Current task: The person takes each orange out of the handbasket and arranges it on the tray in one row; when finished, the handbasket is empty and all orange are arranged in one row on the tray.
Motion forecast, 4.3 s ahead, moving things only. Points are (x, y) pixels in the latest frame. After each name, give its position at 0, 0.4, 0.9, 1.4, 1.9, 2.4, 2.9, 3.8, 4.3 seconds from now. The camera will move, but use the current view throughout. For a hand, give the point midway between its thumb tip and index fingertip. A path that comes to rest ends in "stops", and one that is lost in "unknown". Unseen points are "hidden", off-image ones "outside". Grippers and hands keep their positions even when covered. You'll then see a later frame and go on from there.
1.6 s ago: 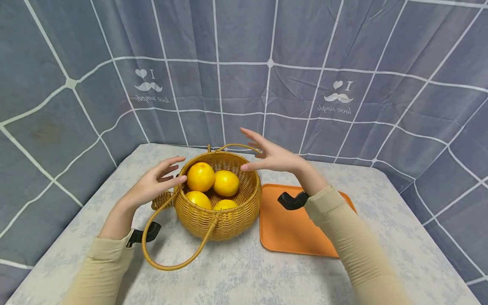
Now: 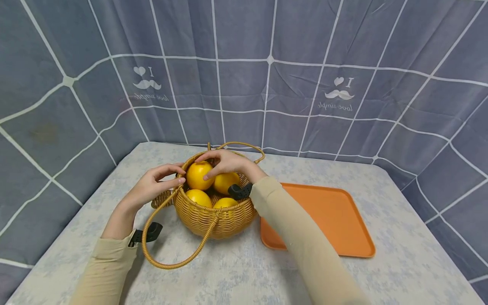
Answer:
orange: (200, 175) (200, 177) (199, 182) (198, 185) (198, 194) (199, 194) (200, 195) (200, 194) (202, 185)
right hand: (197, 170) (196, 172) (197, 177) (196, 177) (196, 191) (195, 193) (195, 192) (193, 195) (199, 181)

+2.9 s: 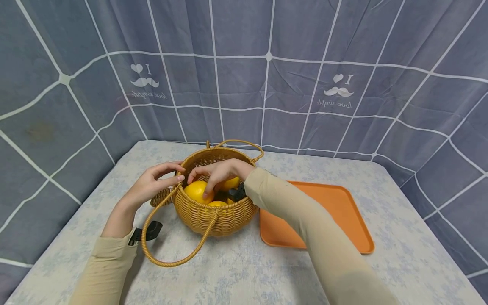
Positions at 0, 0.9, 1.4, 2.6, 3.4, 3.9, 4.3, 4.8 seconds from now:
orange: (198, 193) (198, 192) (200, 183) (296, 153) (287, 185) (280, 191) (277, 192) (276, 194)
right hand: (193, 191) (191, 194) (197, 179) (294, 152) (281, 182) (275, 188) (272, 187) (270, 188)

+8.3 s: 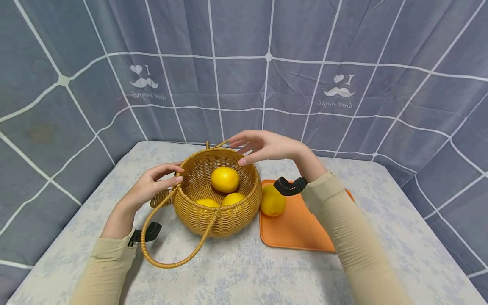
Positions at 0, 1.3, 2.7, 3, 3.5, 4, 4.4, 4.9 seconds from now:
orange: (225, 180) (225, 180) (221, 186) stops
right hand: (232, 153) (198, 173) (208, 183) (209, 183) (211, 187) stops

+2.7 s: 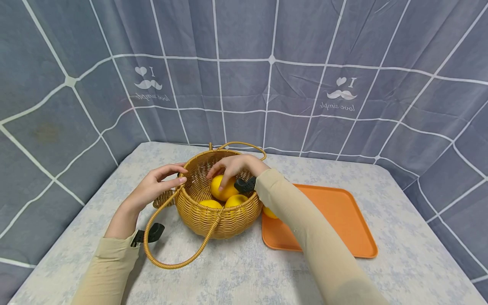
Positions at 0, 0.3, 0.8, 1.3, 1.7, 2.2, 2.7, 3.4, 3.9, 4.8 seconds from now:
orange: (223, 187) (222, 189) (222, 189) (222, 188) (222, 188) (222, 188) (219, 187) (220, 167) (243, 149) (301, 165)
right hand: (211, 184) (211, 184) (213, 188) (215, 188) (215, 189) (215, 190) (212, 186) (215, 164) (243, 147) (305, 163)

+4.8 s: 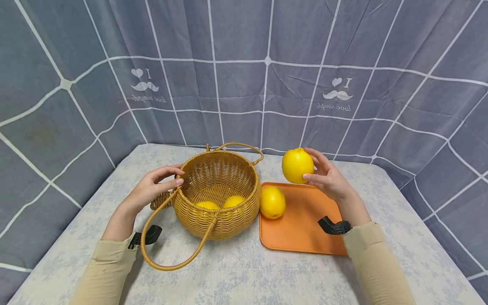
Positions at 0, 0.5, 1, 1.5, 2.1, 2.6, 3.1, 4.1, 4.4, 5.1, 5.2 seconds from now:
orange: (297, 166) (304, 191) (305, 196) (302, 201) (299, 203) stops
right hand: (301, 163) (308, 187) (307, 192) (301, 196) (300, 197) (298, 200) (301, 202) stops

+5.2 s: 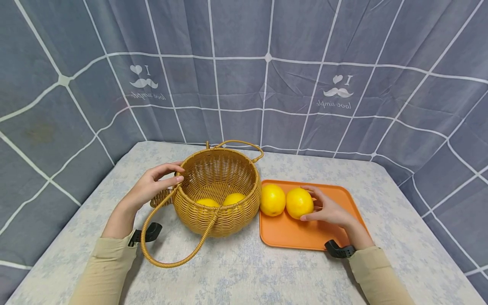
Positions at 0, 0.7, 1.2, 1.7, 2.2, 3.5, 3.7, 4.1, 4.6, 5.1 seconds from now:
right hand: (299, 202) (302, 201) (311, 185) (270, 159) (213, 158) (194, 202) (195, 201) stops

